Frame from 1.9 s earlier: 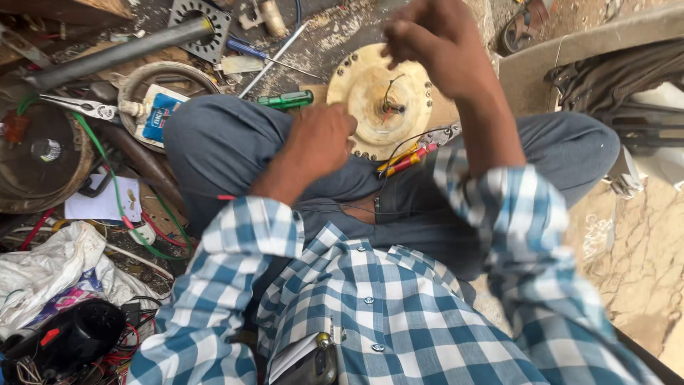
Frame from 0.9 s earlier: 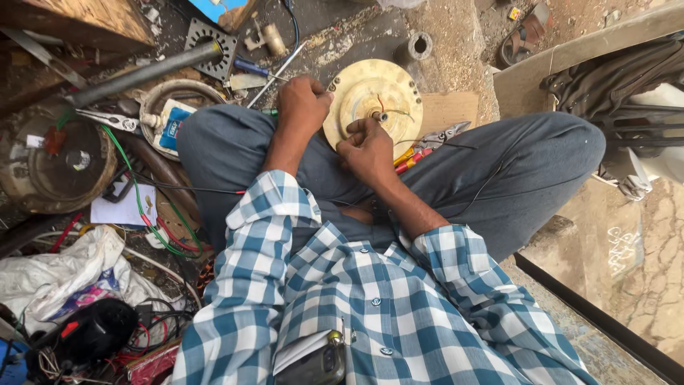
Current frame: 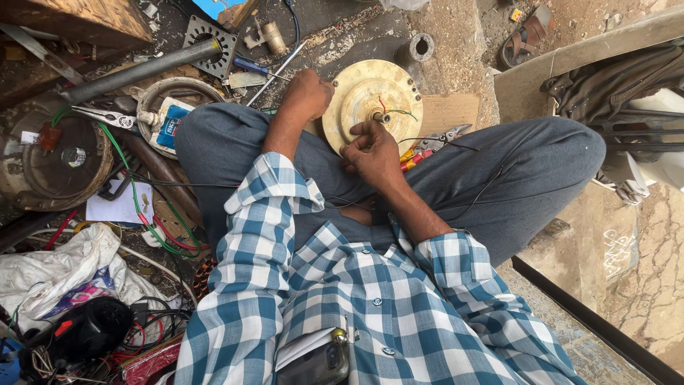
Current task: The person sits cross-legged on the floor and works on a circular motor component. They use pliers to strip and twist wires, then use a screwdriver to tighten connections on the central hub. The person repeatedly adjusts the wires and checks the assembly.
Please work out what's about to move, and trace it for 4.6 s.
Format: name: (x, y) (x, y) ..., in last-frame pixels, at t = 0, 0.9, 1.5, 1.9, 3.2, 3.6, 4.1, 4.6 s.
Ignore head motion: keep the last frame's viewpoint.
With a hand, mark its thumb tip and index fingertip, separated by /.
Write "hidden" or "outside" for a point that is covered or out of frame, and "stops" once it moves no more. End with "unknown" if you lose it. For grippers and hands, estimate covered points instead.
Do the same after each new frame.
green-handled screwdriver: (268, 110) (268, 110) (268, 110) (268, 110) (358, 41) (360, 46) (379, 44) (398, 43)
black test lead wire with red tape: (331, 200) (332, 201) (333, 202) (229, 183) (332, 208) stops
left hand: (331, 86)/(322, 90) (335, 87)/(324, 87) (339, 94)/(319, 69) (357, 81)/(341, 36) (350, 60)/(338, 22) (351, 62)/(346, 29) (382, 84)/(395, 46) (391, 62)/(407, 9)
right hand: (345, 149)/(354, 132) (344, 149)/(354, 134) (349, 146)/(356, 130) (404, 129)/(424, 105) (359, 50)/(352, 49) (359, 59)/(352, 58) (354, 55)/(349, 53) (353, 53)/(349, 50)

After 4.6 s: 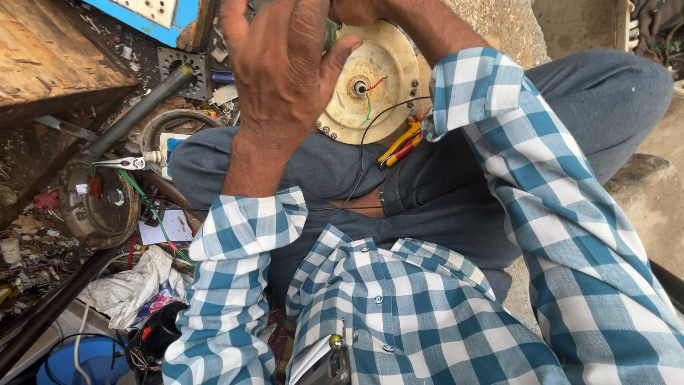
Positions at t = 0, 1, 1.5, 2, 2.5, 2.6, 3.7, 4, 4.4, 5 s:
round cream fan motor: (361, 82) (363, 78) (359, 80) (352, 85) (355, 85) (353, 86) (346, 114) (352, 95) (361, 87) (363, 82)
green-handled screwdriver: (329, 30) (272, 154) (291, 168) (285, 166) (290, 165) (279, 138) (251, 132) (253, 130) (241, 124) (218, 111)
left hand: (346, 43)/outside (281, 160)/(247, 151) (302, 177)/(279, 169) (295, 177)/(268, 164) (315, 180)/(293, 164) (302, 154)/(286, 134) (310, 122)/(261, 84) (306, 111)/(273, 77) (301, 107)/(280, 72) (289, 87)/(256, 47)

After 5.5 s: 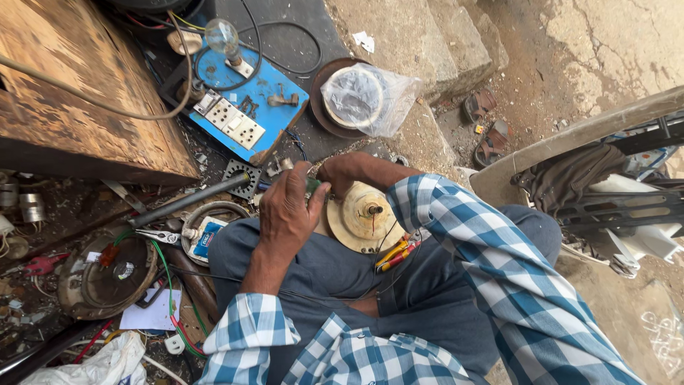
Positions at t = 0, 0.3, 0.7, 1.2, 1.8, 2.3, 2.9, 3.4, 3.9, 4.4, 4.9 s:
round cream fan motor: (367, 216) (366, 217) (360, 214) (360, 214) (368, 211) (363, 213) (370, 238) (360, 219) (362, 198) stops
green-handled screwdriver: (314, 186) (270, 182) (297, 176) (318, 172) (288, 208) stops
black test lead wire with red tape: (323, 296) (323, 296) (323, 296) (323, 296) (323, 296) (323, 296) (339, 309) (343, 306) stops
left hand: (325, 186)/(307, 163) (280, 181)/(253, 158) (313, 183)/(313, 158) (317, 175)/(319, 171) (339, 188)/(334, 176) (303, 184)/(298, 173) (348, 198)/(349, 197) (338, 185)/(333, 187) (327, 175)/(328, 165) (331, 174)/(330, 161) (332, 177)/(330, 162)
right hand: (340, 199)/(332, 188) (338, 199)/(332, 188) (319, 151)/(318, 148) (263, 108)/(255, 107) (403, 219)/(412, 197) (375, 220)/(372, 209) (399, 210)/(390, 209) (400, 206)/(383, 202) (392, 198)/(409, 179) (392, 200)/(409, 180) (388, 203)/(408, 180)

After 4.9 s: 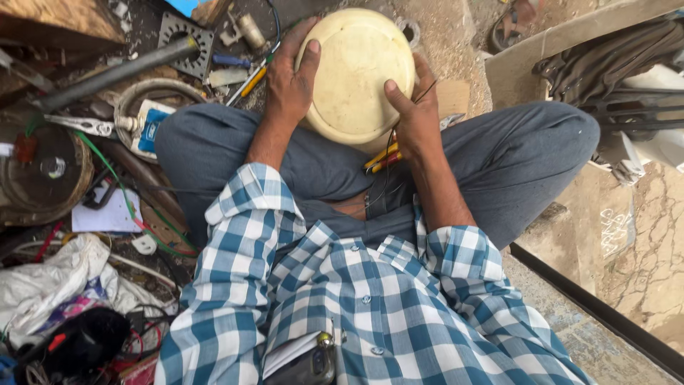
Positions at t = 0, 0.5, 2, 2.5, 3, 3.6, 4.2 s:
round cream fan motor: (355, 76) (354, 78) (352, 87) (349, 90) (351, 92) (354, 83) (356, 101)
left hand: (315, 43)/(312, 19) (317, 45)/(311, 19) (324, 56)/(308, 33) (324, 64)/(309, 41) unknown
right hand: (386, 84)/(413, 53) (389, 79)/(405, 51) (393, 86)/(406, 48) (385, 92)/(405, 51) (390, 88)/(411, 48) (395, 90)/(414, 53) (454, 116)/(422, 95)

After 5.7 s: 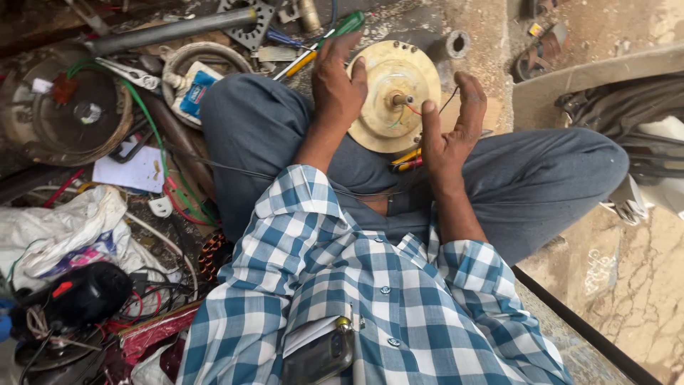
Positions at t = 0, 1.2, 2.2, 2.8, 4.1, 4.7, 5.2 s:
round cream fan motor: (393, 96) (384, 93) (385, 91) (376, 94) (376, 94) (380, 93) (384, 87)
hammer: hidden (203, 151) outside (96, 166) (155, 216) (310, 152) (410, 160)
blue and white grease tube: (197, 93) (197, 93) (197, 93) (197, 93) (5, 65) (48, 70) (48, 70)
black test lead wire with red tape: (347, 191) (310, 176) (316, 178) (330, 177) (330, 177) (330, 177) (249, 176)
left hand: (363, 62)/(360, 35) (190, 113)/(190, 118) (100, 132)/(46, 126) (158, 153)/(127, 163) (195, 205)/(181, 200) (320, 172)/(295, 149) (393, 165)/(374, 133)
right hand: (428, 102)/(468, 75) (395, 94)/(402, 84) (395, 88)/(402, 79) (257, 74)/(256, 55) (203, 45)/outside (370, 104)/(419, 57) (363, 92)/(410, 55)

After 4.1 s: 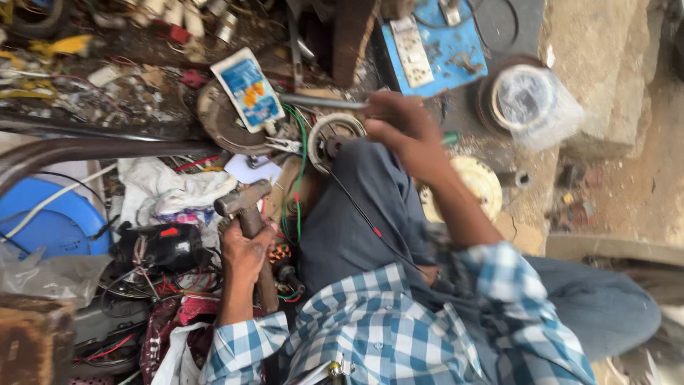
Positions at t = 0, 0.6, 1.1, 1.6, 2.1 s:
round cream fan motor: (472, 189) (450, 199) (461, 195) (465, 192) (468, 198)
hammer: (250, 219) (394, 213) (463, 244) (453, 209) (451, 214)
blue and white grease tube: (248, 90) (263, 101) stops
black test lead wire with red tape: (383, 240) (383, 240) (328, 219) (395, 267) hidden
left hand: (273, 225)/(264, 217) (400, 235)/(386, 211) (464, 249)/(457, 220) (450, 234)/(443, 212) (451, 237)/(441, 211)
right hand: (372, 124)/(373, 95) (437, 204)/(485, 185) (440, 193)/(483, 181) (440, 193)/(496, 184) (445, 190)/(500, 188)

